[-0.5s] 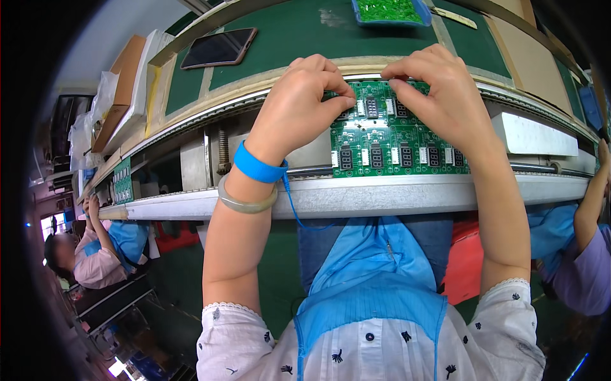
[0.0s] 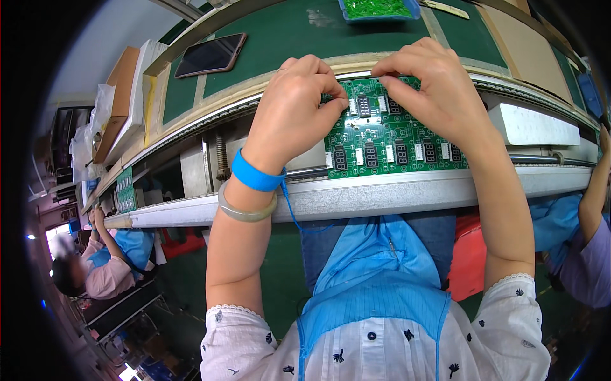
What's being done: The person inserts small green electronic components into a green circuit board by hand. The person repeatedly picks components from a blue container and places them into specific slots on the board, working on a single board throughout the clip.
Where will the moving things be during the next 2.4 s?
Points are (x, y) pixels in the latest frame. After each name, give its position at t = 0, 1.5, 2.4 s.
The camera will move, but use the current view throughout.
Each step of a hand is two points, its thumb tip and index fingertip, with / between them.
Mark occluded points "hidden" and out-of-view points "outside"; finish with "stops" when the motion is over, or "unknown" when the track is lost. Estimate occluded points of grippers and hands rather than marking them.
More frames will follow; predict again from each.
small green electronic component: hidden outside (404, 34)
small green electronic component: hidden (371, 5) (436, 51)
left hand: (339, 102)/(336, 94) (354, 0)/outside (400, 36)/(402, 32)
right hand: (391, 80)/(382, 72) outside (443, 54)/(430, 46)

